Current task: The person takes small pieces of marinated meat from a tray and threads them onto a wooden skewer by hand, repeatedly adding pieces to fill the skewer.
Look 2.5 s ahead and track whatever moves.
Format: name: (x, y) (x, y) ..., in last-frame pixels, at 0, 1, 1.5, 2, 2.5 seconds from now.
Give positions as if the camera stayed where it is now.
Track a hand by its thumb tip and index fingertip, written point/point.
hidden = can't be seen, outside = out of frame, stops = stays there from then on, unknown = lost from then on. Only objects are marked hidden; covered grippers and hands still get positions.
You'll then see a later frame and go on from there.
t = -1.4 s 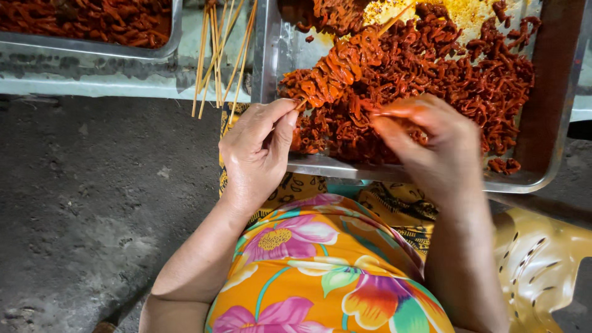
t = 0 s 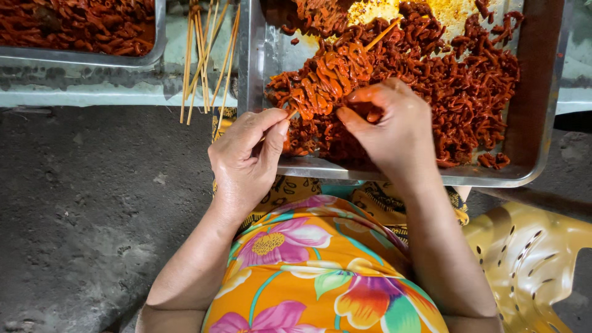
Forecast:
wooden skewer threaded with marinated meat: (332, 80) (356, 115) stops
left hand: (286, 121)/(282, 113) (307, 141)/(306, 133) stops
right hand: (342, 111)/(352, 99) (423, 93)/(430, 78) (429, 91)/(442, 75) (434, 92)/(442, 78) (436, 94)/(446, 82)

